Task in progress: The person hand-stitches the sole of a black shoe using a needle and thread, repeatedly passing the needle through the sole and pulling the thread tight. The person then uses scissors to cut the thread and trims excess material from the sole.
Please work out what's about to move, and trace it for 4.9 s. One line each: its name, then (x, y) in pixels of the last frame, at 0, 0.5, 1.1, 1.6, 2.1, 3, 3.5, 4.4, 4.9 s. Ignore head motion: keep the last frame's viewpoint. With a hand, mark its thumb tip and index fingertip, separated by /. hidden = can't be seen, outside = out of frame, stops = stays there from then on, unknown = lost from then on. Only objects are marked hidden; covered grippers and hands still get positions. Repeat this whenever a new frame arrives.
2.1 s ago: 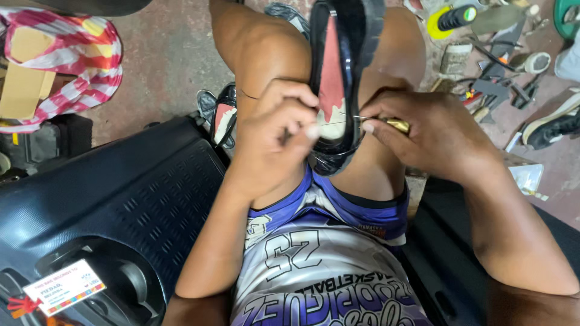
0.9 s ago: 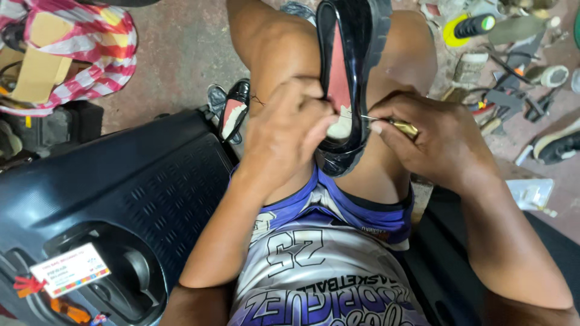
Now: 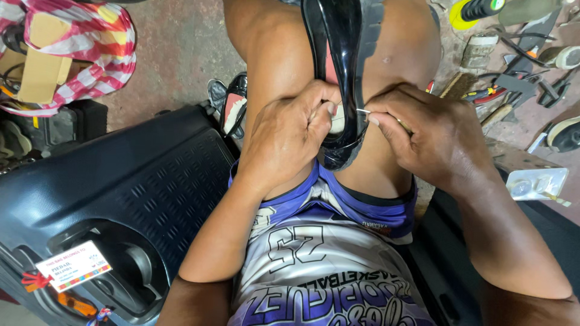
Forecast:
glossy black shoe with pink insole: (343, 77) (338, 83) (346, 82) (347, 77) (350, 74) (338, 71) (342, 65) (346, 64) (345, 71)
brass-handled stitching awl: (395, 121) (372, 120) (388, 113) (408, 103) (442, 115) (424, 116) (400, 117) (412, 135) (401, 135)
black sewing thread: (339, 109) (334, 110) (348, 111) (361, 107) (388, 107) (378, 116) (373, 104) (411, 93) (375, 104)
left hand: (331, 105)/(338, 96) (330, 110)/(329, 101) (339, 114)/(337, 105) (343, 108)/(338, 104) (373, 134)/(372, 107) (347, 123)/(360, 74) (376, 151)/(389, 58) (368, 149)/(394, 90) (331, 118)/(329, 110)
right hand: (372, 116)/(377, 108) (359, 114)/(363, 106) (365, 121)/(405, 121) (378, 115)/(427, 106) (417, 118)/(453, 123) (391, 127)/(400, 119) (380, 113)/(387, 99) (391, 127)/(388, 96) (351, 154)/(375, 101)

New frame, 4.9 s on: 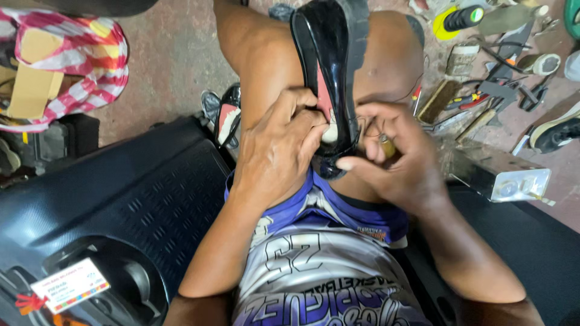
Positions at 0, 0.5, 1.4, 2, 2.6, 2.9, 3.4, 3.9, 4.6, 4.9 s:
brass-handled stitching awl: (386, 143) (383, 140) (377, 138) (385, 136) (421, 124) (402, 131) (378, 127) (391, 134) (424, 152) (399, 156)
black sewing thread: (361, 116) (301, 130) (355, 133) (357, 121) (362, 126) (377, 118) (354, 116) (360, 123) (364, 118) (369, 114)
left hand: (321, 129)/(319, 122) (273, 125)/(245, 146) (327, 121)/(301, 135) (324, 120)/(305, 135) (324, 136)/(314, 127) (333, 135)/(304, 136) (328, 128)/(290, 136) (309, 118)/(293, 126) (334, 127)/(324, 114) (329, 130)/(326, 130)
right hand: (342, 162)/(361, 113) (334, 157)/(352, 111) (329, 154)/(349, 104) (347, 162)/(376, 90) (391, 124)/(397, 127) (410, 101)/(402, 116) (371, 101)/(374, 124) (392, 88)/(388, 114) (403, 134)/(397, 115) (383, 145)/(371, 126)

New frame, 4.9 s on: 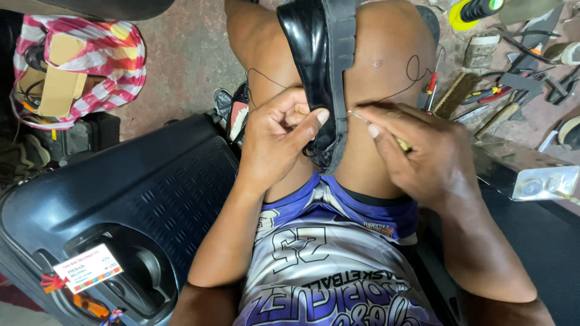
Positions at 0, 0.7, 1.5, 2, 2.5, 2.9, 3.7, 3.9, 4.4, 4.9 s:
glossy black shoe with pink insole: (322, 80) (320, 76) (324, 84) (321, 82) (322, 79) (320, 80) (333, 83) (328, 81) (325, 81) (343, 84)
brass-handled stitching awl: (394, 139) (368, 127) (357, 120) (383, 119) (387, 114) (374, 116) (391, 115) (384, 115) (382, 118) (397, 117)
black sewing thread: (367, 102) (367, 102) (367, 102) (367, 102) (367, 102) (268, 89) (310, 117) (308, 115) (295, 107) (332, 115)
left hand: (325, 117)/(322, 116) (323, 118)/(325, 105) (327, 120)/(328, 109) (321, 122)/(324, 110) (314, 127)/(321, 102) (322, 132)/(318, 102) (293, 119)/(290, 122) (288, 97)/(296, 110) (261, 88)/(271, 85) (324, 123)/(320, 114)
right hand: (378, 128)/(365, 108) (363, 129)/(347, 109) (358, 127)/(358, 119) (364, 125)/(350, 114) (364, 118)/(353, 109) (349, 120)/(346, 112) (367, 116)/(364, 107) (358, 115)/(360, 107) (354, 120)/(362, 112) (368, 115)/(372, 108)

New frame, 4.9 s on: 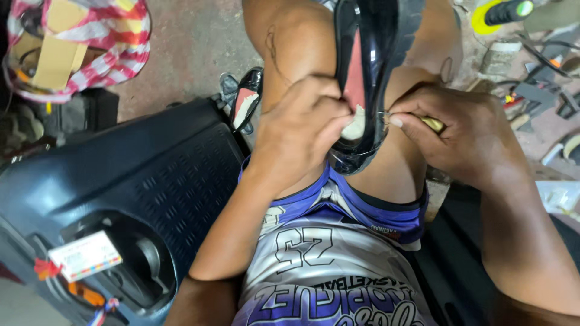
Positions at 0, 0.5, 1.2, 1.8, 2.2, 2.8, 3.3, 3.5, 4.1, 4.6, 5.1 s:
glossy black shoe with pink insole: (370, 81) (352, 81) (352, 79) (356, 81) (356, 82) (356, 74) (348, 75) (345, 75) (361, 75) (359, 72) (362, 84)
brass-handled stitching awl: (426, 121) (400, 124) (386, 120) (410, 102) (463, 113) (423, 131) (407, 155) (416, 160) (442, 106) (478, 95) (444, 123)
black sewing thread: (353, 114) (304, 95) (299, 92) (378, 103) (398, 104) (398, 113) (375, 132) (380, 135) (398, 104) (404, 99) (405, 106)
left hand: (347, 124)/(343, 114) (330, 108)/(335, 107) (341, 115)/(339, 111) (347, 114)/(346, 108) (341, 106)/(337, 102) (366, 122)/(368, 112) (366, 134)/(371, 89) (372, 134)/(391, 89) (388, 159)/(404, 69) (392, 153)/(394, 67) (332, 122)/(341, 95)
right hand: (393, 117)/(398, 109) (378, 121)/(385, 114) (387, 121)/(380, 110) (379, 116)/(434, 111) (431, 103)/(462, 108) (379, 133)/(397, 105) (393, 166)/(391, 160) (394, 180)/(393, 173) (426, 108)/(433, 100) (503, 98)/(500, 75) (442, 123)/(432, 97)

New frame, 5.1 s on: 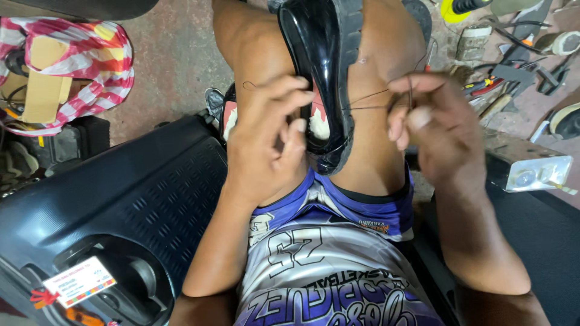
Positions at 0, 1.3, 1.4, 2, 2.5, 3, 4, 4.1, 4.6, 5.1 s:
glossy black shoe with pink insole: (326, 81) (319, 81) (321, 80) (325, 80) (324, 78) (329, 80) (317, 84) (318, 81) (315, 87) (319, 82)
brass-handled stitching awl: (408, 113) (382, 134) (394, 137) (394, 129) (372, 111) (376, 121) (371, 134) (373, 133) (353, 128) (366, 119)
black sewing thread: (370, 100) (353, 102) (351, 111) (353, 118) (350, 100) (360, 99) (262, 89) stops
left hand: (303, 120)/(308, 94) (324, 121)/(313, 98) (325, 120)/(311, 113) (306, 124)/(303, 116) (326, 120)/(315, 120) (321, 124)/(313, 110) (320, 111)/(315, 114) (320, 110)/(315, 115) (320, 111)/(310, 106) (324, 104)/(309, 105)
right hand: (406, 113)/(395, 89) (352, 163)/(375, 70) (363, 165)/(374, 81) (360, 139)/(369, 125) (358, 91)/(361, 106) (376, 89)/(378, 109) (363, 131)/(340, 103) (360, 125)/(343, 101) (363, 143)/(345, 105) (349, 118)/(344, 98)

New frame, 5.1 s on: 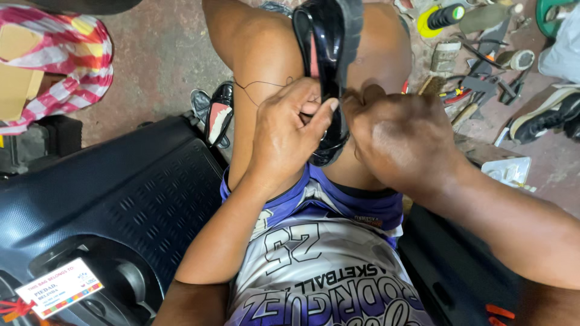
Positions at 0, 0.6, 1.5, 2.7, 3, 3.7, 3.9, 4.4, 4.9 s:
glossy black shoe with pink insole: (330, 80) (331, 78) (327, 76) (338, 76) (357, 103) (346, 90) (334, 85) (335, 79) (338, 84)
brass-handled stitching awl: (374, 121) (389, 112) (377, 105) (391, 107) (416, 108) (403, 111) (385, 113) (378, 111) (365, 110)
black sewing thread: (265, 83) (265, 83) (265, 83) (308, 113) (286, 121) (305, 112) (309, 109) (279, 101) (274, 102)
left hand: (333, 103)/(317, 103) (330, 109)/(324, 109) (327, 112)/(318, 119) (298, 109)/(302, 102) (247, 93)/(237, 80) (281, 119)/(282, 126) (300, 95)/(307, 104) (330, 103)/(332, 96) (333, 110)/(330, 101)
right hand: (359, 118)/(355, 98) (379, 114)/(364, 107) (375, 109)/(363, 100) (361, 109)/(371, 101) (388, 123)/(387, 116) (379, 114)/(379, 107) (373, 113)/(367, 102) (365, 111)/(367, 102) (364, 119)/(368, 105)

